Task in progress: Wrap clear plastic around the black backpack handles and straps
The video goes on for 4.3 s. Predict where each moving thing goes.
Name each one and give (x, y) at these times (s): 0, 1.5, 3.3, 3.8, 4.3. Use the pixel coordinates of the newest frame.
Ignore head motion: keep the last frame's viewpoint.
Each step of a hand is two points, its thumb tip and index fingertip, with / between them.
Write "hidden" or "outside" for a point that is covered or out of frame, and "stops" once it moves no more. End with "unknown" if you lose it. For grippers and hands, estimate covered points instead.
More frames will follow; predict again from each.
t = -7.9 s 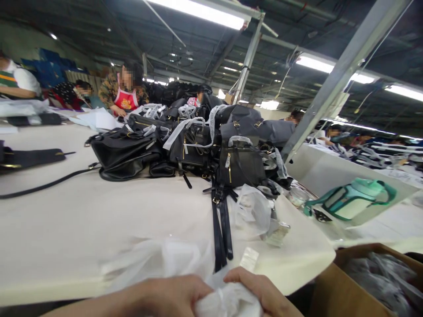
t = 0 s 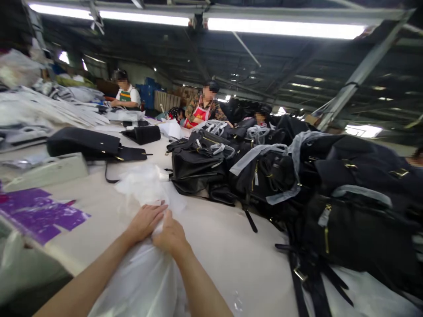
bundle of translucent white plastic sleeves: (149, 247) outside hidden outside outside

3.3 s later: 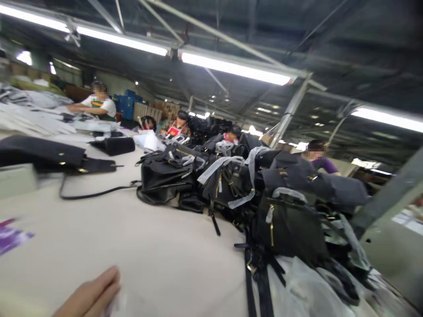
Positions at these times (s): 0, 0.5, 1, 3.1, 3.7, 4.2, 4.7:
single clear plastic sleeve: hidden outside outside hidden hidden hidden (175, 214)
small black backpack with gold zipper: (291, 229) (291, 229) (291, 229) (291, 229) (282, 219) (283, 214) (237, 195)

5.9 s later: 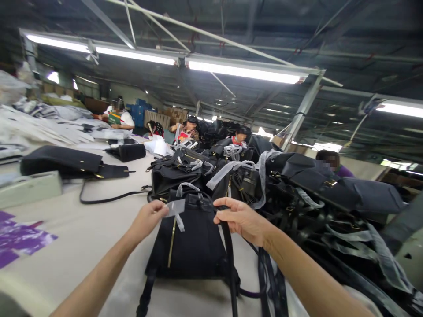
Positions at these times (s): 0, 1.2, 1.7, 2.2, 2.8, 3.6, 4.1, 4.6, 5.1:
single clear plastic sleeve: (173, 209) outside outside outside outside outside outside outside outside
small black backpack with gold zipper: (190, 240) (189, 241) (189, 241) (189, 243) (187, 245) (182, 248) stops
left hand: (173, 212)/(166, 219) outside outside outside outside outside outside outside outside
right hand: (216, 216)/(215, 208) outside outside outside unknown

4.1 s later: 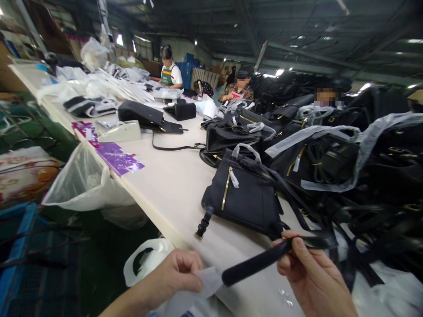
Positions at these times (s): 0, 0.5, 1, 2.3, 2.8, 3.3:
single clear plastic sleeve: (202, 289) (203, 290) (200, 286) outside (116, 300) (128, 261)
small black backpack with gold zipper: (243, 195) (246, 194) (244, 194) (236, 203) (233, 203) (237, 201)
left hand: (202, 292)/(192, 288) (206, 297)/(196, 287) (197, 297)/(197, 286) outside (141, 276)/(138, 291) (163, 228)/(161, 238)
right hand: (296, 241)/(286, 235) (287, 240)/(277, 236) (269, 238)/(262, 232) (170, 262)/(174, 276) (192, 222)/(195, 227) (210, 188)/(206, 192)

